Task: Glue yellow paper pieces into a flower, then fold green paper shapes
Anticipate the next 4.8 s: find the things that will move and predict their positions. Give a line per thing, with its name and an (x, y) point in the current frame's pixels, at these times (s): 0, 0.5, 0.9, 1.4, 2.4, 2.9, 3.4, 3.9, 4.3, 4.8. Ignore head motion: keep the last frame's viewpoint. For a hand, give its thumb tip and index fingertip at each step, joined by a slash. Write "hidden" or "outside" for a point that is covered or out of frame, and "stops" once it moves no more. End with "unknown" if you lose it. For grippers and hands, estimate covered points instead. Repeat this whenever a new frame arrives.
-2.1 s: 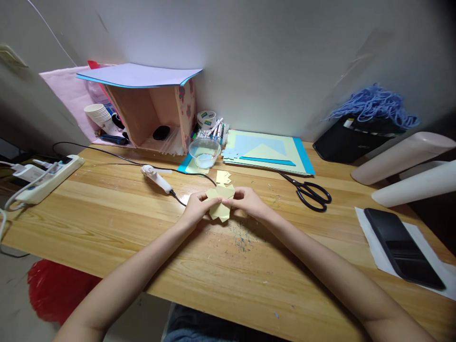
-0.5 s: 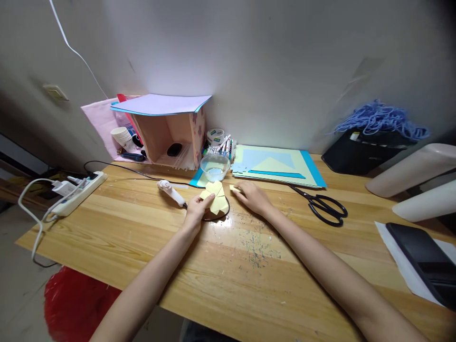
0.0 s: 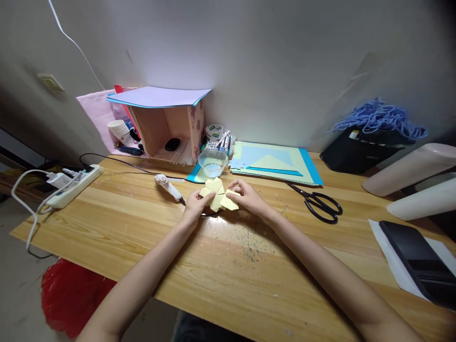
yellow paper flower: (214, 194) (221, 198) (225, 205) (223, 201) (224, 202) (225, 201) (225, 201) (225, 201) (224, 205) (218, 197)
left hand: (216, 193)/(214, 191) (221, 198)/(218, 195) (224, 203)/(224, 199) (220, 194)/(221, 194) (223, 196)/(222, 198) (223, 197)/(224, 197) (223, 198)/(224, 197) (223, 197)/(224, 197) (225, 203)/(224, 201) (219, 195)/(223, 191)
right hand: (228, 194)/(229, 189) (229, 203)/(235, 193) (228, 204)/(236, 190) (231, 200)/(236, 198) (231, 198)/(238, 200) (231, 195)/(237, 197) (230, 196)/(237, 197) (229, 196)/(236, 196) (229, 197)/(233, 194) (229, 203)/(233, 188)

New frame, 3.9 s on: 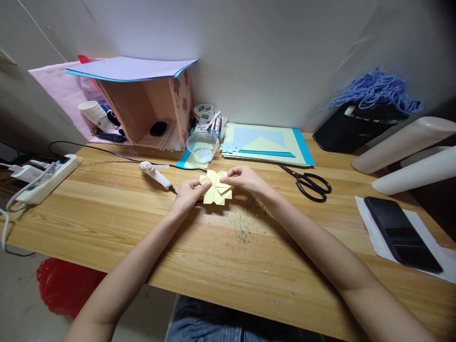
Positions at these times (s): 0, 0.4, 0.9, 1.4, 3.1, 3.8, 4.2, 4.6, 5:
left hand: (213, 183)/(215, 182) (216, 189)/(215, 187) (209, 181)/(213, 177) (212, 183)/(216, 180) (217, 190)/(212, 180) (211, 181)/(209, 175) (215, 188)/(210, 178) (215, 190)/(209, 180) (217, 193)/(213, 183)
right hand: (220, 181)/(227, 181) (219, 182)/(224, 179) (219, 188)/(223, 173) (220, 192)/(221, 179) (219, 188)/(216, 185) (218, 186)/(221, 174) (217, 181)/(222, 184) (216, 184)/(224, 188) (218, 187)/(220, 189)

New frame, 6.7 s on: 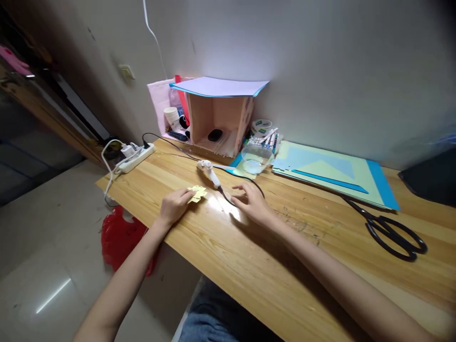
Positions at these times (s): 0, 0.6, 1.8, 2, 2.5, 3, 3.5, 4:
white hot glue gun: (208, 172) (210, 172) (217, 187) (217, 187) (217, 187) (218, 185) (221, 184) hidden
right hand: (233, 198)/(233, 190) (211, 184)/(210, 184) (220, 196)/(220, 203) (220, 197)/(223, 202) (220, 196)/(223, 201) (221, 192)/(222, 201) (223, 192)/(222, 200) unknown

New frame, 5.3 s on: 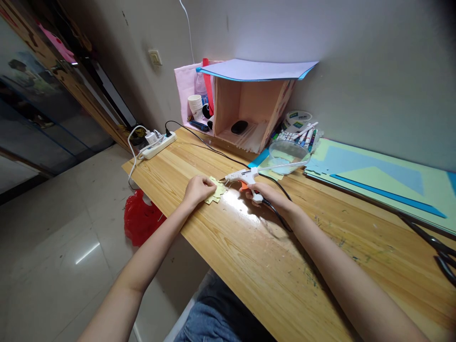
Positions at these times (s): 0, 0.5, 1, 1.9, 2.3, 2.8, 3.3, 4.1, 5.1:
yellow paper flower: (214, 191) (213, 190) (212, 195) (224, 194) (226, 193) (225, 195) (228, 194) (228, 188) (226, 187)
white hot glue gun: (246, 178) (247, 175) (251, 173) (256, 169) (254, 170) (253, 173) (262, 169) (263, 168) (245, 179)
left hand: (215, 188)/(214, 188) (210, 185)/(208, 179) (212, 193)/(206, 185) (219, 195)/(216, 189) (220, 195)/(217, 194) (217, 194)/(216, 197) (221, 196)/(220, 199) (225, 188)/(222, 187) (220, 182)/(220, 186)
right hand: (247, 188)/(247, 195) (248, 185)/(243, 191) (250, 182)/(245, 186) (255, 180)/(250, 189) (254, 182)/(253, 190) (256, 186)/(260, 193) (264, 182)/(265, 188) (266, 182)/(270, 189) (246, 193)/(248, 196)

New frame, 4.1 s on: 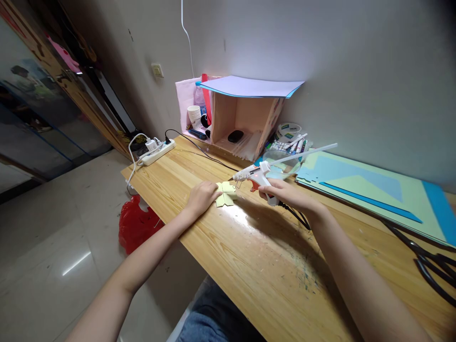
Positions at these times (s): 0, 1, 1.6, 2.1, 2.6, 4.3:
white hot glue gun: (256, 176) (240, 185) (241, 185) (243, 184) (251, 175) hidden
left hand: (222, 193)/(219, 193) (217, 188)/(217, 192) (218, 189)/(217, 192) (220, 192)/(218, 192) (220, 191)/(216, 191) (216, 198)/(211, 198)
right hand: (259, 188)/(263, 195) (241, 198)/(243, 202) (242, 198)/(246, 202) (243, 196)/(246, 203) (252, 185)/(253, 194) unknown

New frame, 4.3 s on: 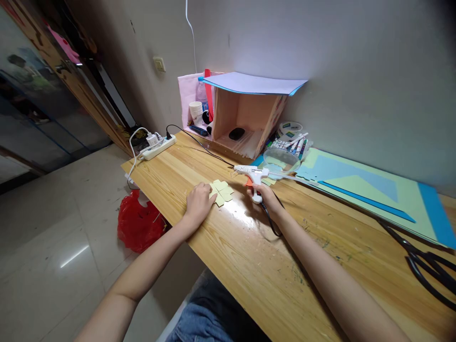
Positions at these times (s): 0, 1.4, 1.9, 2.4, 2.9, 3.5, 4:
white hot glue gun: hidden (236, 184) (238, 183) (241, 184) (254, 175) stops

